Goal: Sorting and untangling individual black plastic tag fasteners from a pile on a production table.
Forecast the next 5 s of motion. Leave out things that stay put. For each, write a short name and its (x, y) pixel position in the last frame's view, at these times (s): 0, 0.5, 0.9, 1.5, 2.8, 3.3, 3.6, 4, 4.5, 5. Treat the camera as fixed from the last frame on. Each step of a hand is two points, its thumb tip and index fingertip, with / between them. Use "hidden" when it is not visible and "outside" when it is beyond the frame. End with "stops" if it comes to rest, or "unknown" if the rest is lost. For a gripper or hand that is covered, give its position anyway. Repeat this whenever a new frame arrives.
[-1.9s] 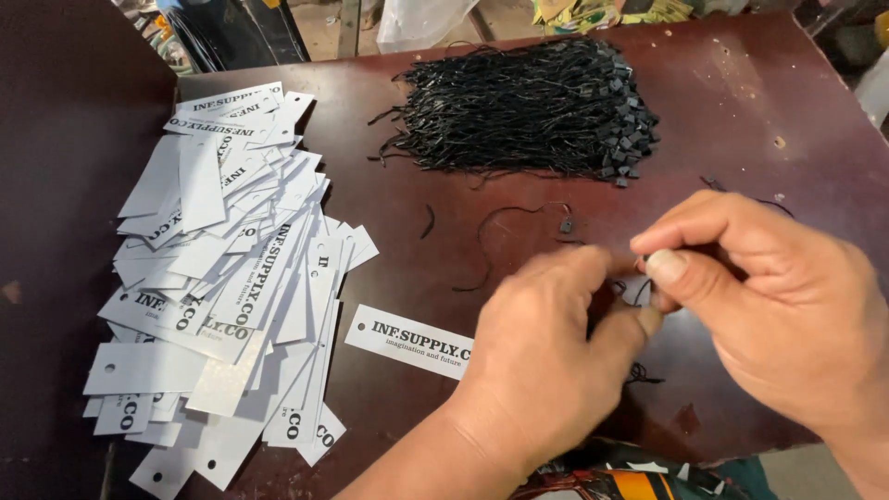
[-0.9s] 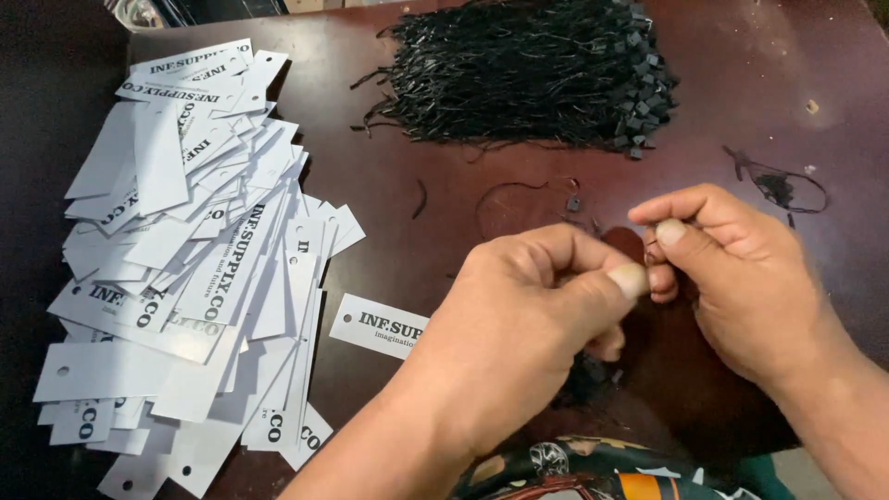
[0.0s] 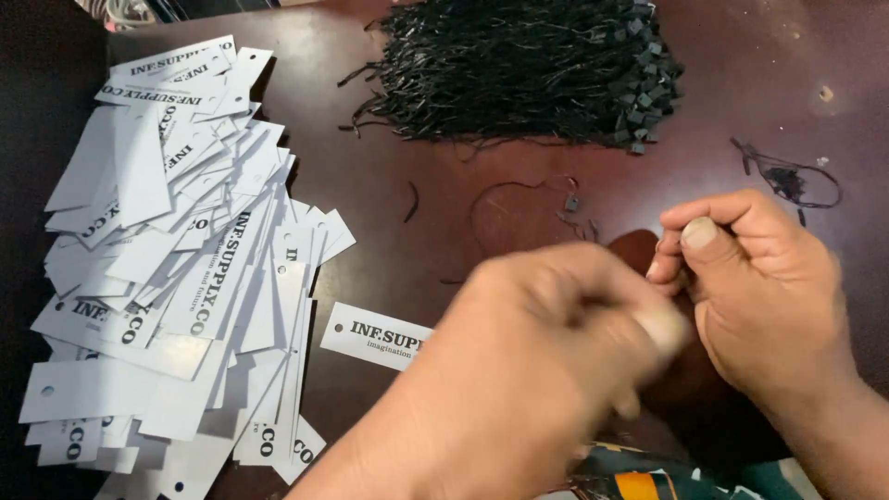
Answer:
tangled clump of black tag fasteners: (588, 385) (588, 385) (588, 385) (588, 385) (588, 385) (563, 336) (565, 357) (562, 361) (592, 332) (584, 404)
black string tag fastener: (675, 271) (639, 275) (595, 244) (562, 112) (552, 76) hidden hidden hidden hidden hidden
black string tag fastener: hidden hidden hidden hidden hidden hidden hidden (623, 269) (612, 269) (615, 236)
left hand: (664, 319)/(669, 341) (576, 311)/(591, 337) (498, 270)/(512, 286) (418, 140)/(416, 168) (427, 101)/(424, 121) (542, 275)/(538, 265) (538, 304)/(527, 305) (537, 303)/(530, 296) (646, 297)/(628, 259) (528, 250)/(547, 268)
right hand: (690, 228)/(673, 221) (687, 233)/(666, 218) (703, 228)/(687, 217) (713, 72)/(714, 67) (673, 51)/(673, 44) (598, 274)/(586, 263) (579, 288)/(587, 296) (653, 256)/(625, 241) (642, 245)/(625, 240) (697, 210)/(672, 186)

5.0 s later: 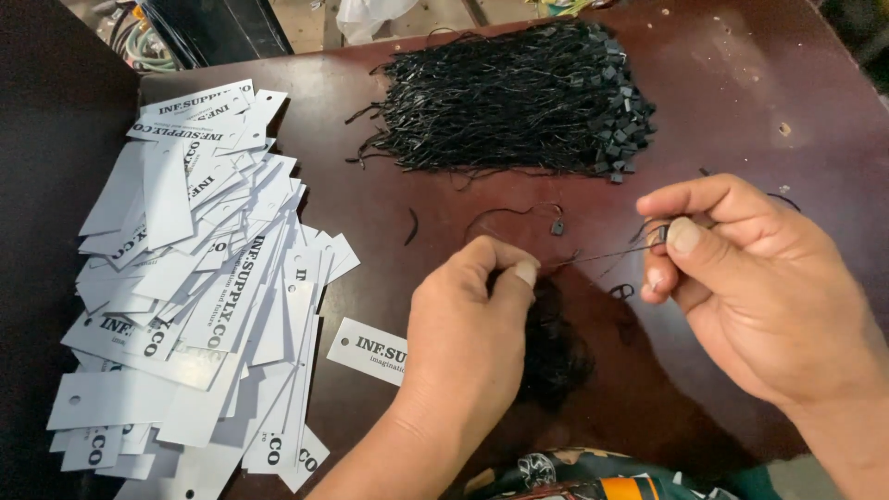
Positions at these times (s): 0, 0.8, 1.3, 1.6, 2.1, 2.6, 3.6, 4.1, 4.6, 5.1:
black string tag fastener: (600, 256) (597, 255) (629, 323) (627, 333) (622, 353) (606, 309) (611, 272) (567, 237) (536, 189) (531, 106)
left hand: (521, 269)/(539, 285) (557, 309)/(568, 302) (623, 361)/(613, 368) (631, 387)/(637, 345) (616, 376)/(614, 368) (589, 320)/(580, 350) (570, 303)/(584, 334) (457, 239)/(482, 274) (397, 196)/(403, 228) (407, 130)/(413, 144)
right hand: (672, 231)/(650, 209) (644, 291)/(643, 283) (653, 332)/(645, 317) (635, 347)/(645, 356) (632, 351)/(655, 358) (595, 364)/(592, 269) (648, 251)/(640, 243) (673, 231)/(671, 225) (671, 177)/(680, 175) (647, 72)/(657, 66)

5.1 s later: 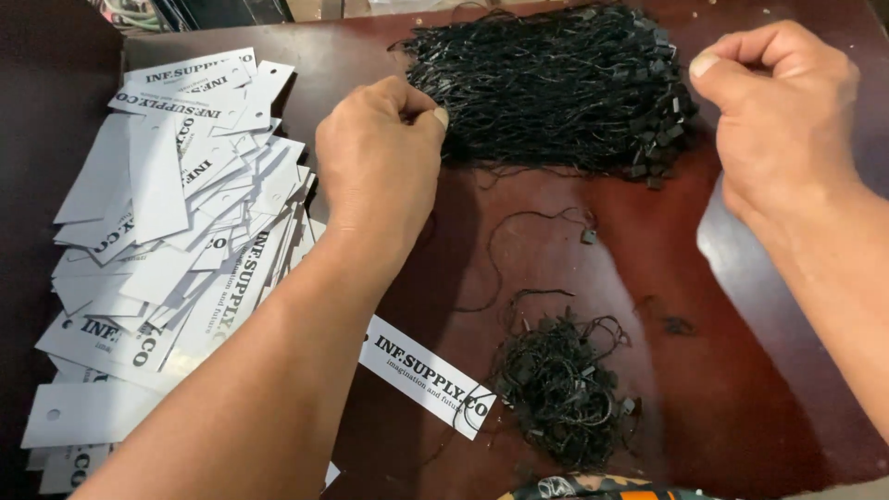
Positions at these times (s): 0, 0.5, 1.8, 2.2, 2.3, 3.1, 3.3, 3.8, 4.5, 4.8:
black string tag fastener: hidden hidden (664, 317) (648, 304) (654, 300) (652, 293) (688, 282) (699, 303) (576, 280) (576, 281)
left hand: (432, 115)/(437, 131) (477, 189)/(471, 158) (646, 340)/(633, 355) (616, 339)/(605, 359) (663, 334)/(639, 351) (640, 338)/(647, 363) (702, 345)/(725, 321) (764, 399)/(782, 393) (454, 304)/(453, 320) (443, 322)/(463, 310)
right hand: (696, 63)/(710, 58) (700, 220)/(691, 208) (688, 274)/(691, 254) (664, 278)/(660, 270) (665, 274)/(662, 268) (678, 271)/(674, 264) (671, 267)/(670, 276) (673, 271)/(671, 263) (705, 261)/(702, 251) (721, 253)/(718, 244)

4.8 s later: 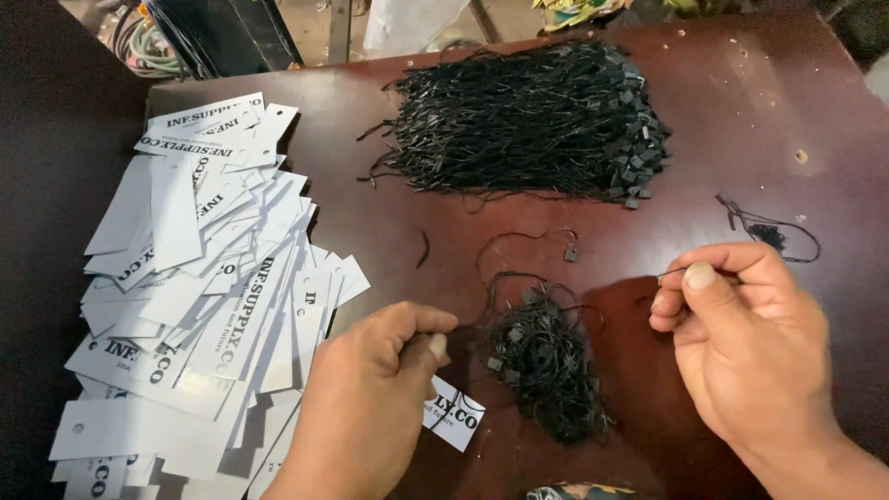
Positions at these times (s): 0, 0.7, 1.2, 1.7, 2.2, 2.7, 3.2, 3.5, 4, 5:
tangled clump of black tag fasteners: (545, 367) (545, 367) (545, 367) (570, 370) (565, 369) (566, 374) (569, 369) (566, 375) (592, 379) (595, 377)
black string tag fastener: (558, 301) (556, 138) (553, 141) hidden hidden hidden hidden hidden hidden hidden
black string tag fastener: hidden hidden hidden hidden hidden hidden (600, 347) (598, 352) (608, 361) (618, 358)
left hand: (434, 343)/(454, 331) (430, 167)/(421, 186) (431, 174)/(436, 186) (541, 364)/(546, 341) (533, 365)/(537, 345) (532, 363)/(535, 348) (533, 362)/(532, 353) (535, 361)/(528, 322) (630, 395)/(610, 299) (595, 386)/(561, 386)
right hand: (694, 272)/(691, 263) (684, 103)/(688, 96) (664, 109)/(669, 106) (608, 355)/(596, 348) (602, 356)/(604, 351) (600, 357)/(579, 344) (606, 361)/(616, 349) (616, 359)/(592, 343) (620, 360)/(618, 358) (639, 351)/(623, 337)

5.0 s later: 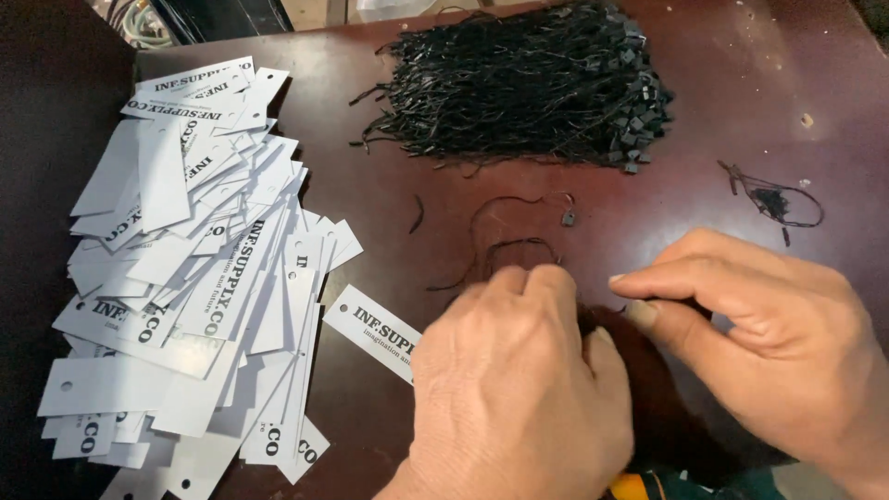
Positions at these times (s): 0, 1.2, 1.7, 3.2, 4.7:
tangled clump of black tag fasteners: (590, 333) hidden hidden hidden (536, 375)
black string tag fastener: (614, 308) (630, 282) (616, 294) (667, 313) (572, 283)
left hand: (590, 337)/(555, 338) (651, 293)/(639, 334) (596, 312)/(617, 313) (681, 364)/(726, 304) (475, 285)/(498, 262)
right hand: (635, 302)/(619, 288) (640, 280)/(635, 267) (637, 293)/(627, 277) (641, 295)/(653, 289) (669, 274)/(673, 261)

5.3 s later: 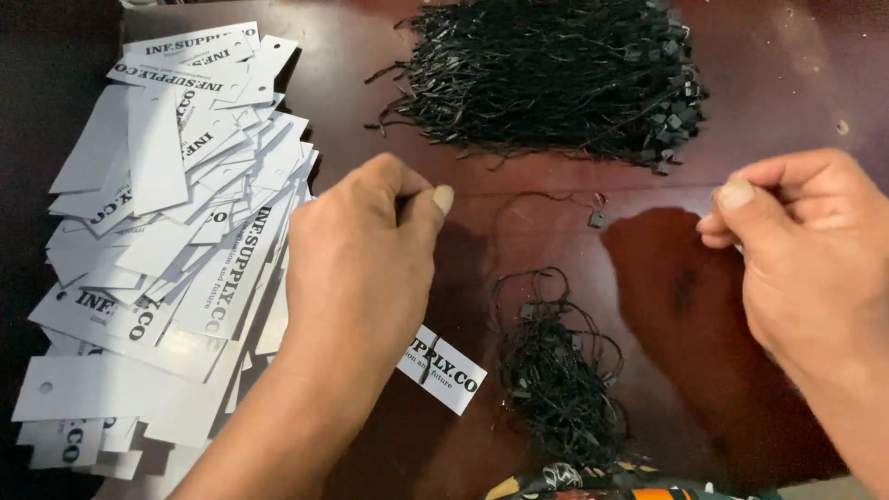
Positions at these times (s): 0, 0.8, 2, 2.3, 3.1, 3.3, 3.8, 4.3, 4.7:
tangled clump of black tag fasteners: (558, 389) (558, 389) (580, 389) (573, 392) (630, 362) (622, 356) (638, 375) (640, 344) (651, 391)
black string tag fastener: (583, 192) (572, 55) hidden hidden hidden hidden hidden hidden hidden
left hand: (433, 189)/(431, 221) (436, 76)/(430, 96) (581, 308)/(572, 281) (558, 329)/(550, 324) (717, 379)/(697, 282) (667, 351)/(653, 358) (656, 330)/(634, 350) (702, 363)/(685, 310) (659, 359)/(648, 369)
right hand: (727, 183)/(748, 178) (706, 39)/(721, 51) (605, 346)/(602, 344) (608, 366)/(614, 368) (686, 331)/(647, 316) (693, 331)/(680, 318) (665, 331)/(652, 317) (674, 351)/(675, 316) (677, 352)/(676, 325)

